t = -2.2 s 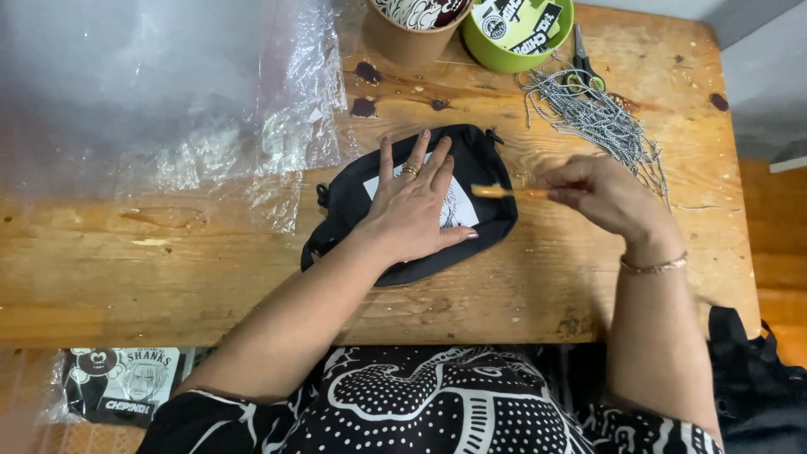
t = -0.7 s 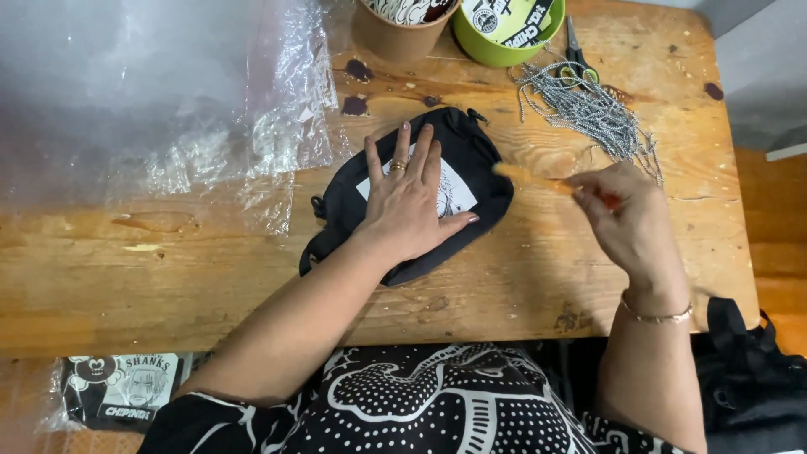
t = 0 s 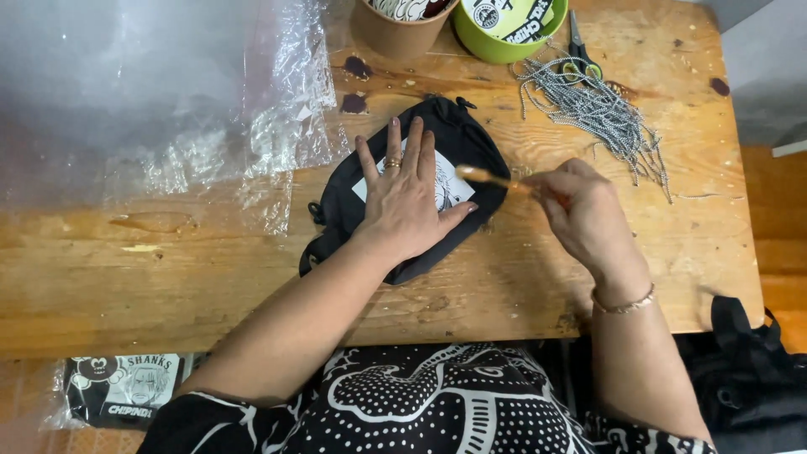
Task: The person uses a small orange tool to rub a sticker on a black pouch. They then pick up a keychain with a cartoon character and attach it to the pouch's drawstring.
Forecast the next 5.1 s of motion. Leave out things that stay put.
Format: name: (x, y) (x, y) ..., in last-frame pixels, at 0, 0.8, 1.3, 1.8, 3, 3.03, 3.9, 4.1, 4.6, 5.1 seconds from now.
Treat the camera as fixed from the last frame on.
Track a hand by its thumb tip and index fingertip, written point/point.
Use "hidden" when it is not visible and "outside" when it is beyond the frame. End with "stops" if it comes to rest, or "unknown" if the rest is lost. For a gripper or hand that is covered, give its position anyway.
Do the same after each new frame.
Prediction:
black pouch with white Shanks patch: (411, 189) (412, 191) (419, 191) (437, 201) (437, 199) (437, 201) (439, 196) stops
orange toothbrush: (512, 185) (496, 146) (477, 179) (540, 163) (482, 192) (505, 173) (465, 172) (542, 154) (544, 158) (462, 215)
left hand: (473, 208)/(427, 139) (475, 218)/(423, 118) (482, 229)/(420, 155) (472, 250)/(431, 135) (468, 251)/(420, 125) (467, 251)/(419, 126) (461, 246)/(382, 137) (458, 243)/(387, 137) (464, 245)/(395, 140) (464, 242)/(394, 144)
right hand: (533, 194)/(523, 180) (512, 179)/(510, 155) (504, 203)/(489, 187) (555, 194)/(553, 171) (508, 215)/(494, 196) (520, 205)/(510, 186) (486, 197)/(478, 181) (564, 176)/(556, 159) (561, 189)/(557, 169) (485, 235)/(471, 218)

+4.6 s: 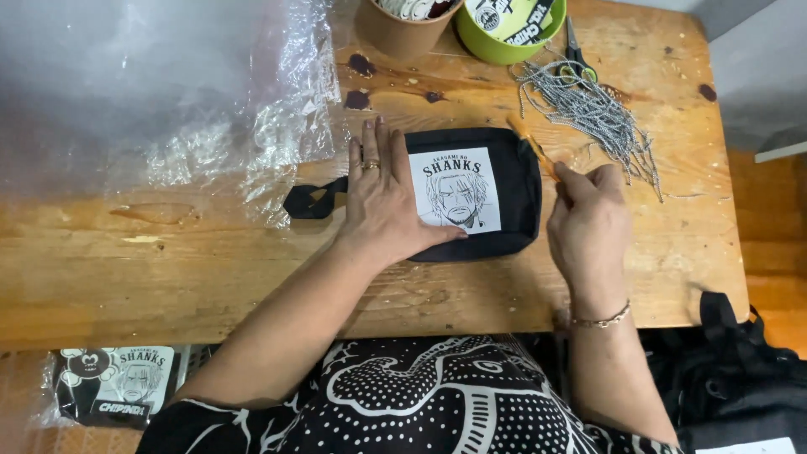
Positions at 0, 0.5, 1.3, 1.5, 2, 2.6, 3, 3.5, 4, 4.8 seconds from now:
black pouch with white Shanks patch: (448, 194) (446, 194) (448, 196) (451, 184) (451, 189) (451, 191) (452, 191) (455, 177) (459, 194) (517, 148)
orange toothbrush: (542, 156) (463, 211) (452, 246) (523, 245) (529, 236) (539, 235) (500, 241) (472, 235) (470, 141) (653, 140)
left hand: (465, 240)/(399, 136) (466, 237)/(398, 141) (447, 176)/(403, 142) (447, 180)/(397, 136) (435, 187)/(406, 134) (435, 189)/(407, 135) (434, 193)/(405, 143) (437, 173)/(405, 146) (441, 168)/(410, 138) (494, 188)/(488, 159)
right hand: (558, 187)/(555, 168) (485, 231)/(472, 214) (472, 262)/(458, 248) (561, 256)/(543, 241) (566, 241)/(550, 228) (579, 238)/(560, 233) (535, 247)/(517, 243) (506, 240)/(490, 234) (502, 145)/(492, 140) (671, 166)/(670, 147)

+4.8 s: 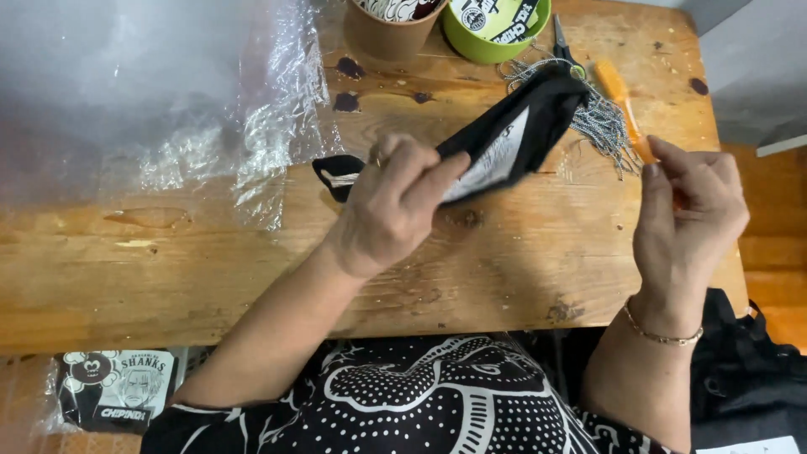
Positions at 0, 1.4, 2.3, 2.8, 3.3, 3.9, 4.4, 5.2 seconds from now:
black pouch with white Shanks patch: (498, 145) (460, 147) (455, 153) (457, 155) (460, 155) (465, 147) (463, 182) (462, 186)
orange toothbrush: (637, 134) (431, 178) (455, 138) (501, 154) (529, 160) (597, 148) (510, 187) (552, 142)
left hand: (478, 185)/(469, 156) (426, 216)/(393, 136) (426, 218)/(397, 139) (427, 216)/(402, 142) (425, 213)/(428, 162) (439, 213)/(432, 205) (408, 122)/(413, 95) (453, 228)/(433, 208)
right hand: (656, 159)/(654, 140) (453, 208)/(441, 186) (481, 170)/(465, 150) (523, 184)/(511, 167) (547, 195)/(540, 178) (612, 184)/(612, 159) (527, 224)/(522, 199) (564, 174)/(563, 156)

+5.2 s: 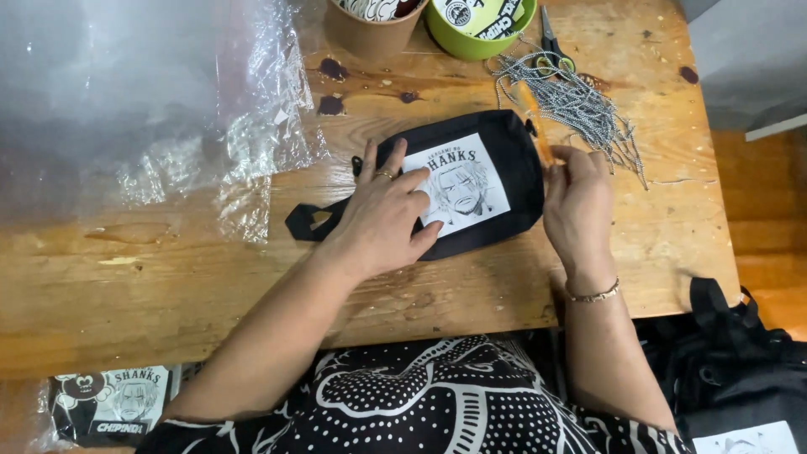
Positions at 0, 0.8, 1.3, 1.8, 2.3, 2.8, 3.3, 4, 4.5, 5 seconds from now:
black pouch with white Shanks patch: (451, 187) (428, 202) (429, 205) (434, 206) stops
orange toothbrush: (541, 139) (518, 125) stops
left hand: (444, 229)/(423, 209) (459, 234)/(442, 178) (457, 217)/(427, 164) (377, 157)/(364, 149) (387, 161)/(383, 139) (443, 159)/(433, 130) (421, 124)/(411, 108) (475, 119)/(476, 97) (453, 142)/(461, 134) (424, 135)/(424, 133)
right hand: (554, 170)/(553, 152) (539, 140)/(534, 126) (465, 165)/(460, 147) (489, 164)/(475, 142) (486, 159)/(485, 139) (547, 103)/(550, 89) (557, 91)/(559, 89) (468, 125)/(465, 122) (485, 71)/(482, 74) (505, 25)/(497, 36)

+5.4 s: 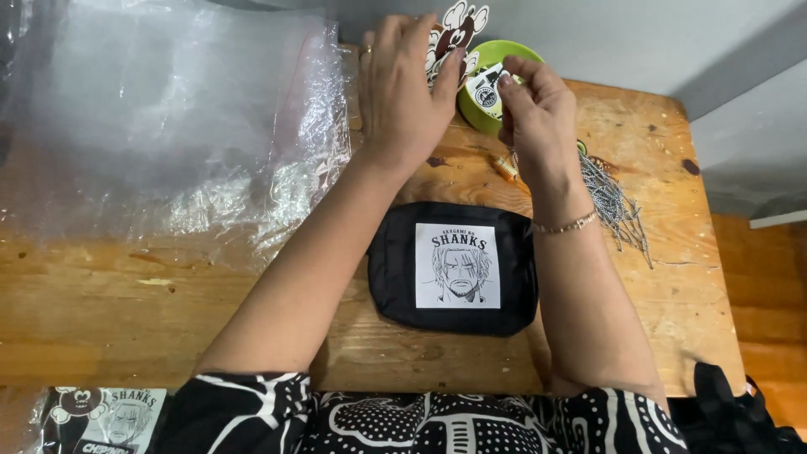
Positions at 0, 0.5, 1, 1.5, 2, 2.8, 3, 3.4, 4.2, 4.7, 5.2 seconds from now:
cartoon skull-and-crossbones tag: (456, 35) (465, 35) (477, 125) (458, 179) (463, 176) (466, 173) (465, 192) (474, 210) (468, 201) (467, 185) (456, 179)
thin silver tag chain: (508, 78) (510, 81) (513, 85) (479, 167) (470, 167) (473, 168) (471, 172) (471, 176) (471, 169) (469, 175) (471, 150)
left hand: (457, 52)/(437, 20) (453, 22)/(457, 14) (478, 105)/(461, 69) (451, 165)/(456, 153) (454, 172)/(459, 158) (467, 178)/(473, 166) (459, 169)/(470, 165) (466, 181)/(471, 172) (474, 170)/(479, 174) (447, 158)/(453, 165) (447, 168)/(444, 173)
right hand: (504, 79)/(500, 63) (489, 30)/(489, 29) (513, 85)/(507, 82) (485, 164)/(478, 162) (479, 168)/(475, 165) (476, 166)/(480, 160) (470, 172)/(477, 159) (465, 184)/(472, 176) (472, 170)/(478, 170) (491, 198)/(485, 190) (515, 182)/(497, 180)

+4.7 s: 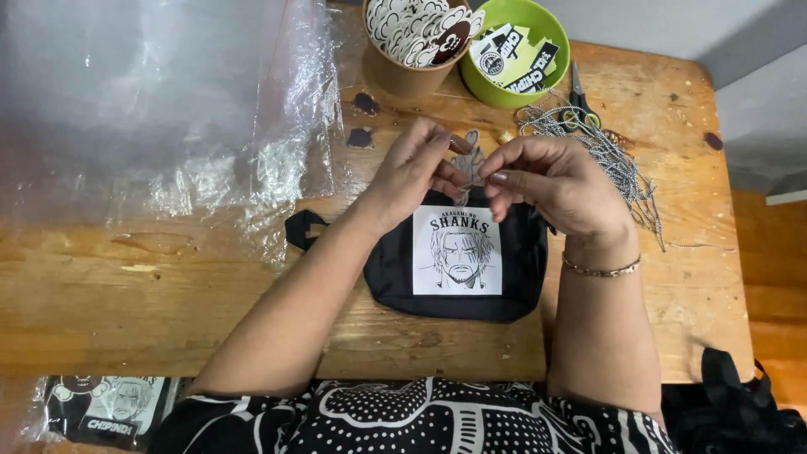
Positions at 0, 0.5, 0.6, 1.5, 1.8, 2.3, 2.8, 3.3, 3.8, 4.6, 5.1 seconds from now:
cartoon skull-and-crossbones tag: (467, 165) (455, 158) (455, 159) (453, 164) (459, 167) (453, 179) (445, 195) (441, 222) (457, 250) (438, 228) (481, 250)
thin silver tag chain: (469, 154) (472, 124) (475, 126) (456, 141) (460, 143) (446, 155) (467, 177) (485, 216) (486, 227) (427, 187) (445, 219)
left hand: (445, 134)/(452, 142) (445, 145)/(443, 151) (445, 147)/(442, 152) (427, 120)/(428, 124) (455, 136)/(445, 141) (443, 150)/(442, 159) (454, 160)/(445, 178) (466, 189)/(472, 185) (478, 203)/(493, 208) (414, 188)/(431, 145) (385, 183)/(384, 181)
right hand: (492, 179)/(486, 171) (520, 160)/(500, 158) (520, 155)/(501, 149) (470, 150)/(471, 138) (468, 154)/(471, 142) (453, 171)/(447, 162) (482, 194)/(476, 181) (520, 260)/(504, 241) (503, 238)/(495, 229) (423, 198)/(419, 180) (451, 218)/(450, 215)

